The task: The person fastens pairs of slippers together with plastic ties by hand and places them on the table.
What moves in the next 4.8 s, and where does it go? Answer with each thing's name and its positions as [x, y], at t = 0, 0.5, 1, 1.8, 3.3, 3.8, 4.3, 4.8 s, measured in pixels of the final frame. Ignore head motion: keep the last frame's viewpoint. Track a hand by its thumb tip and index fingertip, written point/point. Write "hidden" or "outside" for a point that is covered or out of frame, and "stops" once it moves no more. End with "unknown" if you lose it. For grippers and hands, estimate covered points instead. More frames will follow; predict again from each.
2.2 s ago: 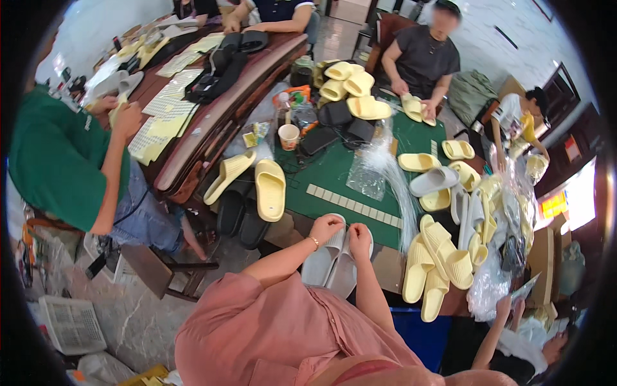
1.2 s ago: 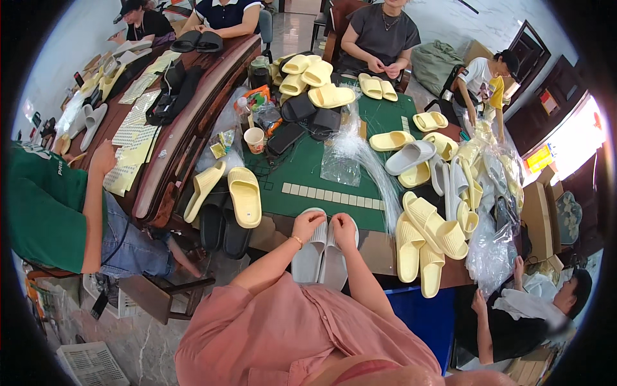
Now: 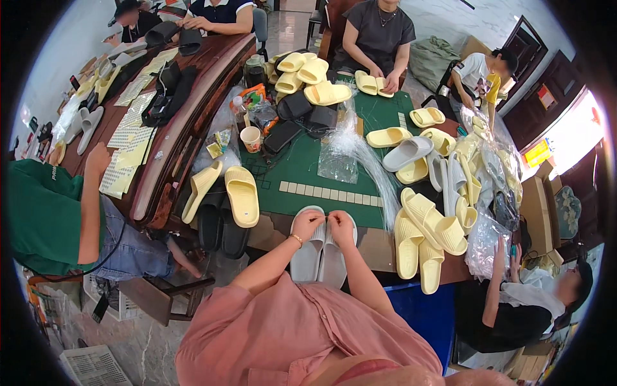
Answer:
pair of grey slippers: [321, 249] [321, 249] [321, 249] [321, 248] [216, 189] [231, 202] [226, 202] [226, 202]
yellow ribbed slipper: [423, 212] [423, 212] [423, 212] [423, 212] [423, 212] [423, 212] [420, 209] [334, 231]
yellow ribbed slipper: [446, 233] [446, 233] [446, 233] [446, 233] [446, 233] [448, 232] [446, 227] [373, 228]
left hand: [323, 219]/[321, 216] [324, 219]/[322, 216] [322, 217]/[321, 216] [315, 212]/[313, 206] [213, 194]/[205, 193] [226, 192]/[225, 185] [366, 366]/[396, 361] [314, 227]/[314, 200]
right hand: [329, 218]/[329, 217] [329, 218]/[330, 218] [333, 216]/[333, 215] [336, 213]/[336, 213] [372, 230]/[371, 227] [443, 227]/[461, 231] [449, 231]/[469, 232] [375, 234]/[393, 221]

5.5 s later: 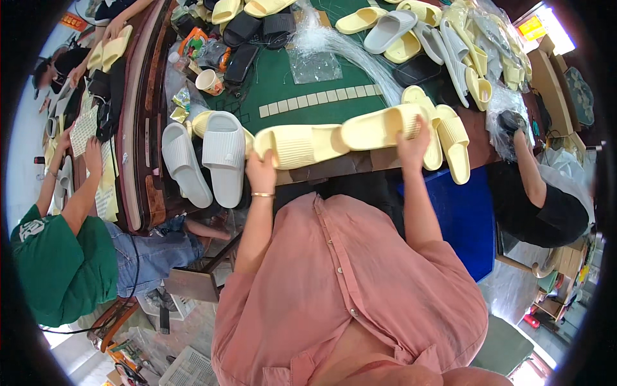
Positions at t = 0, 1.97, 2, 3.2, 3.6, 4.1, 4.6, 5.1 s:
yellow ribbed slipper: [299, 146] [311, 159] stops
yellow ribbed slipper: [384, 127] [343, 146] stops
thin clear plastic tie: hidden [416, 69] [404, 78] [337, 168] [335, 148] [327, 161] [330, 164] [331, 157]
left hand: [269, 149]/[263, 153] [302, 164]/[298, 154] [306, 163]/[304, 152] [317, 197]/[314, 210] [314, 167]/[316, 180] [315, 165]/[317, 173] [310, 168]/[311, 176] [315, 162]/[318, 162]
right hand: [401, 131]/[418, 116] [428, 73]/[425, 70] [413, 80]/[411, 76] [349, 170]/[346, 165] [352, 158]/[344, 150] [358, 162]/[349, 153] [360, 165]/[352, 157] [350, 161]/[341, 150]

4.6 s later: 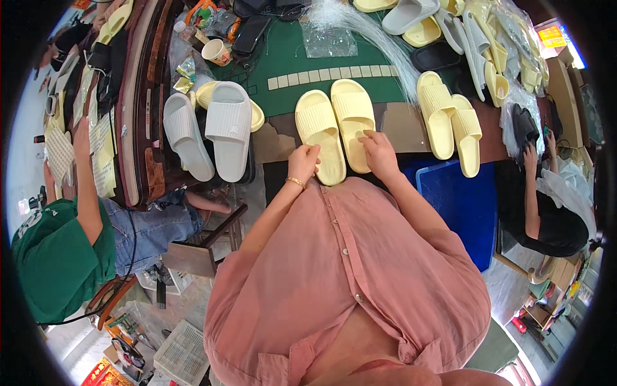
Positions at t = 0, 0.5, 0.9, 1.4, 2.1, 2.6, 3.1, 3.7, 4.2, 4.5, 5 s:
yellow ribbed slipper: [320, 136] [320, 136] [320, 135] [321, 136] [318, 150] stops
yellow ribbed slipper: [355, 124] [354, 124] [354, 123] [355, 126] [353, 146] stops
thin clear plastic tie: [339, 143] [340, 136] [341, 135] [332, 98] [332, 97] [329, 101] [329, 100] [328, 102] stops
left hand: [318, 146]/[318, 154] [323, 139]/[326, 140] [319, 144]/[319, 139] [295, 104]/[289, 105] [327, 101]/[324, 101] [324, 102]/[324, 99] [325, 102]/[325, 100] [324, 103]/[324, 100] [326, 104]/[325, 102] stops
right hand: [370, 147]/[362, 138] [360, 142]/[352, 129] [368, 140]/[362, 130] [364, 86]/[370, 90] [341, 97]/[342, 97] [332, 103]/[334, 103] stops

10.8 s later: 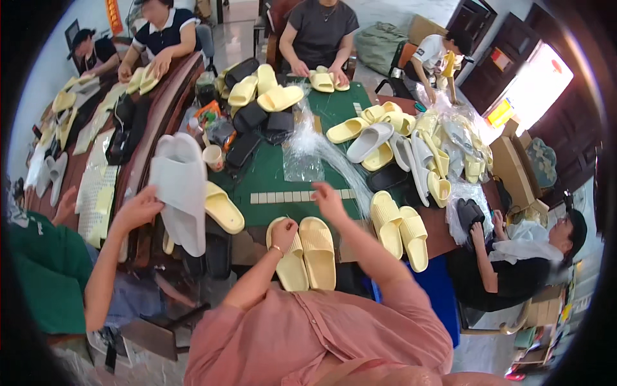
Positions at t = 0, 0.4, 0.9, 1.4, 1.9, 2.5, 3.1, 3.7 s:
right hand: [316, 191]/[315, 183] outside unknown

